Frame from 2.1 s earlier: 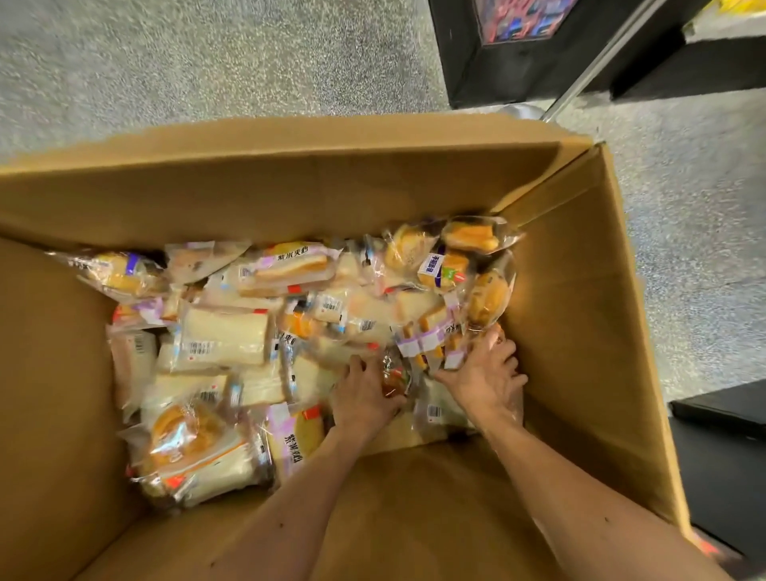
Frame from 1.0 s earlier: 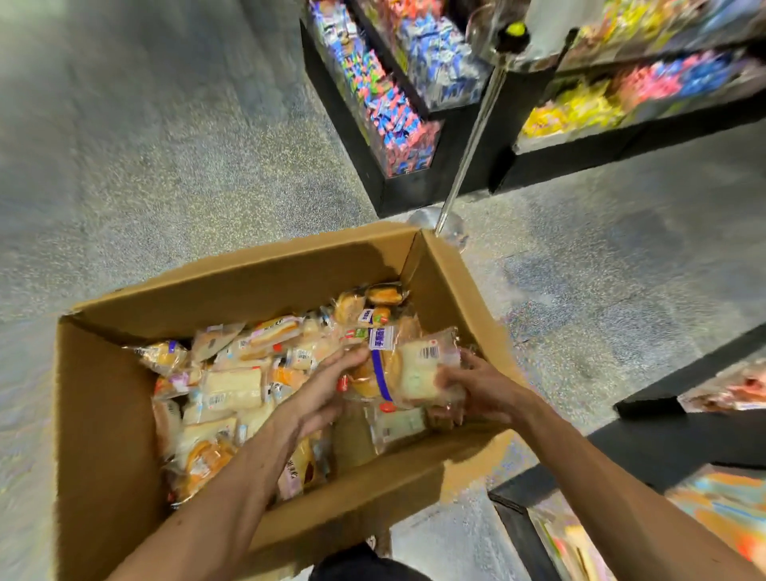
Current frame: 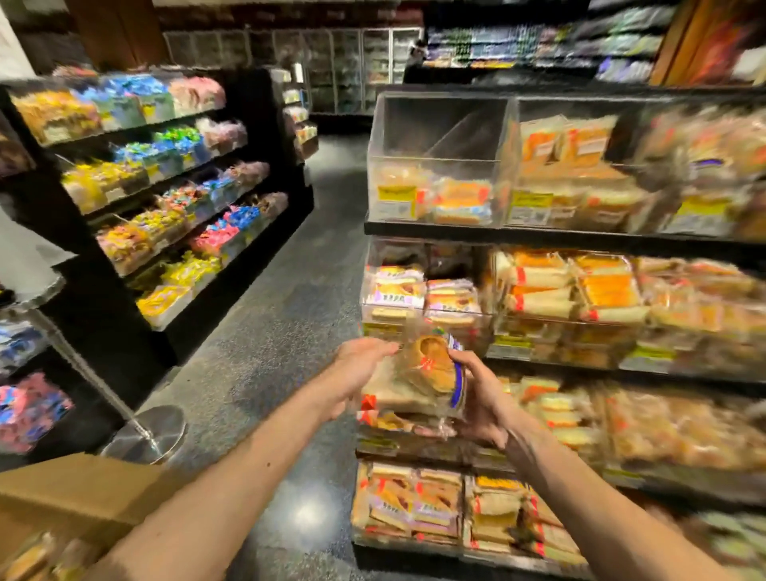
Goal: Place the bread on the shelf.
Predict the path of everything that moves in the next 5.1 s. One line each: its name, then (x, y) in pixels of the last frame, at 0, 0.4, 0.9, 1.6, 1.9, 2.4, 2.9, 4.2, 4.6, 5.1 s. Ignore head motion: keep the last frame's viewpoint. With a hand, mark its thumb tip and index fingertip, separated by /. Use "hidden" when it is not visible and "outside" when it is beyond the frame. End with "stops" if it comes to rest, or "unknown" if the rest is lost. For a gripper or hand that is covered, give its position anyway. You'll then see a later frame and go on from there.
round bread in purple-striped wrapper: (433, 365) (507, 336) (521, 285) (526, 273) (521, 274) (503, 264) (464, 259) outside outside outside
purple-label sandwich bread pack: (393, 387) (452, 337) (443, 311) (466, 284) (461, 285) (443, 282) stops
round bread in orange-striped wrapper: (421, 424) (499, 375) (498, 295) (517, 275) (512, 276) (509, 277) (513, 259) outside outside outside
left hand: (400, 340)/(401, 354) (443, 317)/(454, 309) (448, 292)/(450, 283) (455, 272)/(465, 267) (464, 287)/(463, 282) (504, 225)/(501, 230) (462, 240)/(451, 234) outside outside outside
right hand: (439, 357)/(415, 371) (519, 327)/(487, 340) (523, 261)/(500, 282) (536, 243)/(514, 263) (530, 241)/(510, 266) (517, 235)/(510, 249) (515, 260)/(524, 247) outside outside outside

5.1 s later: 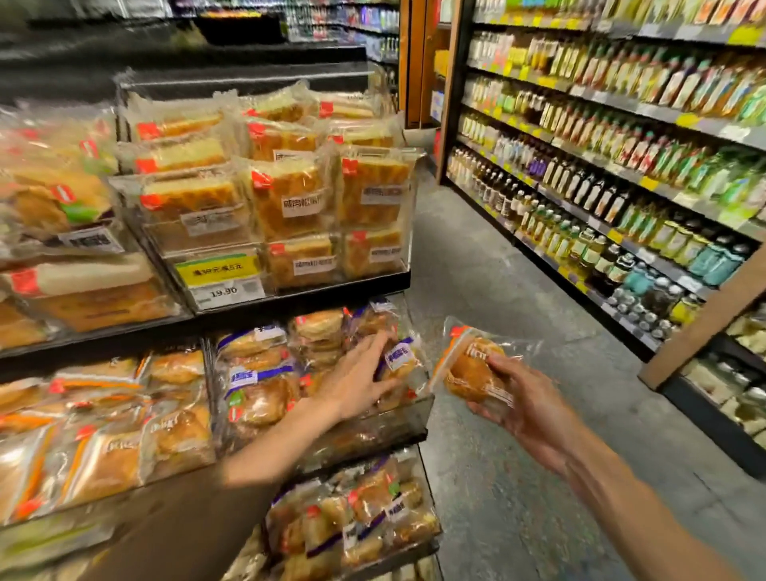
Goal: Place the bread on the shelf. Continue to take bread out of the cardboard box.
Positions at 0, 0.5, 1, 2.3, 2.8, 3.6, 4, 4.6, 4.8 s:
round bread in purple-striped wrapper: (396, 359) (387, 372) hidden (345, 399) (345, 399) hidden hidden hidden hidden
round bread in orange-striped wrapper: (475, 365) (468, 357) (338, 397) (149, 421) (147, 423) hidden hidden hidden hidden
left hand: (405, 380)/(396, 336) (396, 391)/(404, 357) (343, 407)/(306, 369) (137, 449)/(135, 393) (132, 462)/(102, 396) unknown
right hand: (485, 358)/(473, 356) (476, 345)/(464, 346) (354, 384)/(334, 372) (182, 431)/(185, 401) (176, 450)/(188, 404) unknown

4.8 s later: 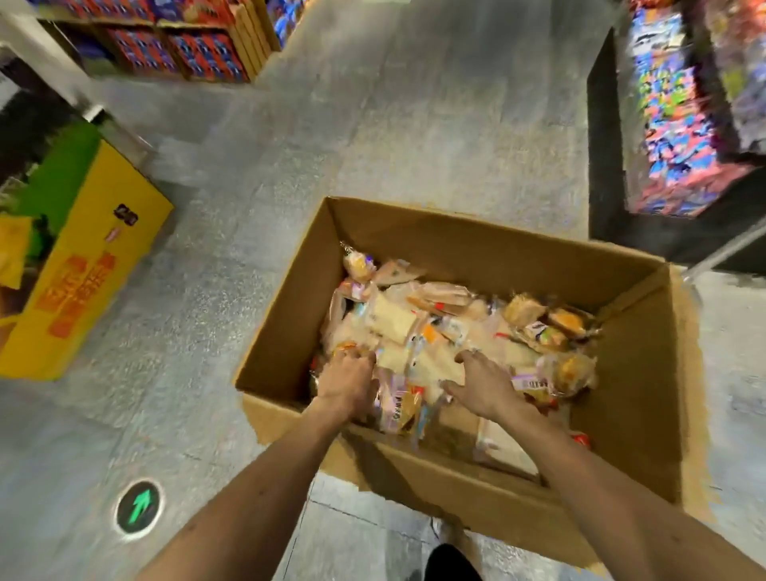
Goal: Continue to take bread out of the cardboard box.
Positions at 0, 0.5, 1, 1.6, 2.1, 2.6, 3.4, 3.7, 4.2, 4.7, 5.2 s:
blue-label sandwich bread pack: (389, 317) (389, 317) (392, 348) (399, 358) (396, 331) (387, 301) hidden hidden hidden hidden hidden
blue-label sandwich bread pack: hidden hidden hidden hidden (413, 335) (442, 308) hidden hidden hidden hidden hidden
blue-label sandwich bread pack: hidden (427, 367) (427, 367) (434, 376) (458, 367) (482, 353) hidden hidden hidden hidden hidden
left hand: (378, 375)/(371, 353) (393, 314)/(399, 293) (390, 353)/(400, 334) (389, 370)/(397, 346) (415, 346)/(407, 327) (412, 302)/(424, 303) unknown
right hand: (442, 381)/(458, 358) (427, 375)/(447, 346) (427, 375)/(447, 350) (429, 381)/(442, 370) (455, 362)/(474, 357) (475, 347)/(491, 335) unknown

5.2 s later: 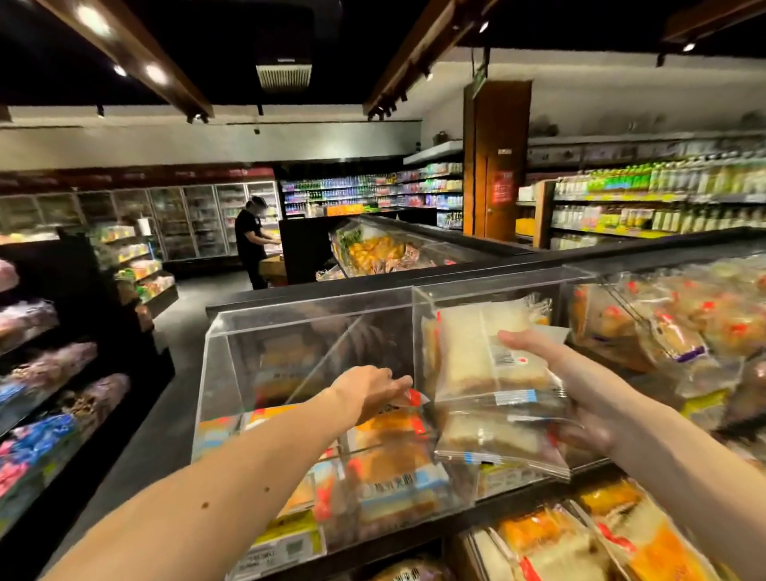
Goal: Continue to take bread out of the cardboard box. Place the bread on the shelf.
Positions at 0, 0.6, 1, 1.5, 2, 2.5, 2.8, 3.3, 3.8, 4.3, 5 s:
blue-label sandwich bread pack: (389, 422) (370, 422) (370, 422) (370, 422) hidden hidden hidden hidden hidden hidden hidden
blue-label sandwich bread pack: (491, 353) (475, 360) (420, 374) (361, 329) (387, 411) (391, 411) (376, 424) stops
blue-label sandwich bread pack: (500, 440) (488, 445) (447, 449) (466, 404) (468, 403) (464, 422) (441, 411) (335, 377) (319, 422) (289, 469) (287, 475)
blue-label sandwich bread pack: (509, 405) (503, 413) (443, 412) (464, 340) (469, 336) (461, 352) (451, 346) (396, 353) (412, 356) (400, 364) (319, 368)
left hand: (381, 393)/(403, 375) (382, 395)/(401, 351) (390, 366)/(417, 321) (357, 343)/(352, 314) (367, 415)/(379, 389) (385, 435)/(384, 435) (389, 370)/(406, 382) (329, 365)/(327, 378) (308, 427)/(299, 416) (313, 482)/(282, 485) (312, 345)/(317, 356)
right hand: (495, 340)/(489, 356) (483, 344)/(472, 357) (419, 332)/(406, 347) (460, 303)/(470, 328) (463, 306)/(457, 320) (451, 324)/(446, 332) (446, 314)/(432, 332) (398, 322)/(385, 340) (407, 325)/(404, 338) (386, 336)/(387, 341) (330, 428)/(314, 322)

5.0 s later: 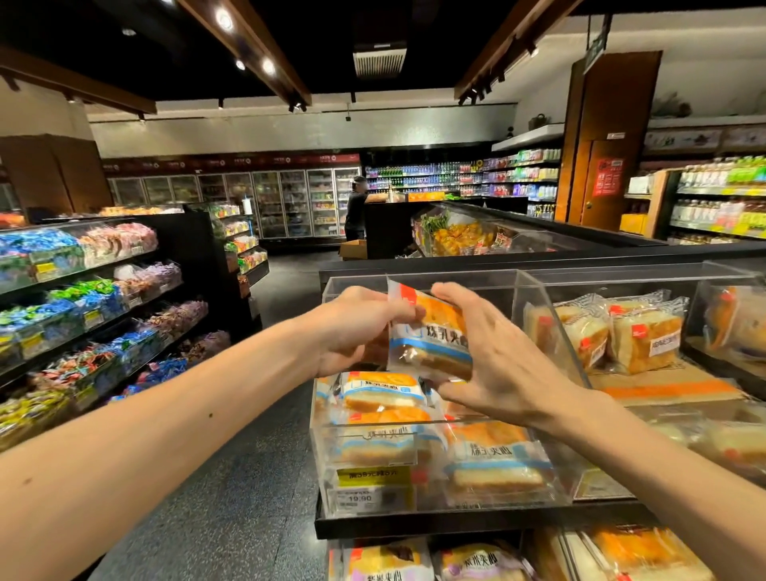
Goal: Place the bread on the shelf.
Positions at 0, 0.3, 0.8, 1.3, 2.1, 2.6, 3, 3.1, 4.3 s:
blue-label sandwich bread pack: (429, 333) (413, 335) (405, 358) (393, 373) hidden hidden hidden hidden hidden
left hand: (423, 311)/(424, 323) (402, 315)/(391, 311) (396, 360)/(383, 341) (365, 380)/(374, 362) unknown
right hand: (434, 392)/(430, 287) (439, 381)/(452, 325) (417, 375)/(420, 350) (404, 381)/(410, 360) unknown

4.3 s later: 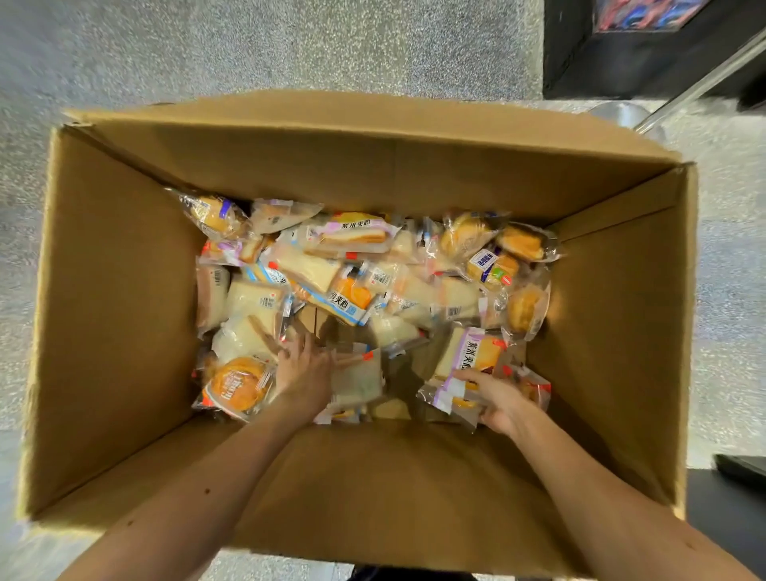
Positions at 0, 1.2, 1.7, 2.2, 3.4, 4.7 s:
purple-label sandwich bread packs: (467, 369) (549, 398) outside hidden hidden outside
white sandwich bread pack with barcode: (353, 379) (444, 412) hidden hidden hidden hidden
purple-label sandwich bread pack: (335, 411) (369, 476) hidden hidden hidden hidden
left hand: (321, 377)/(324, 351) (378, 415)/(358, 417) unknown
right hand: (451, 379)/(453, 376) (563, 506)/(590, 467) unknown

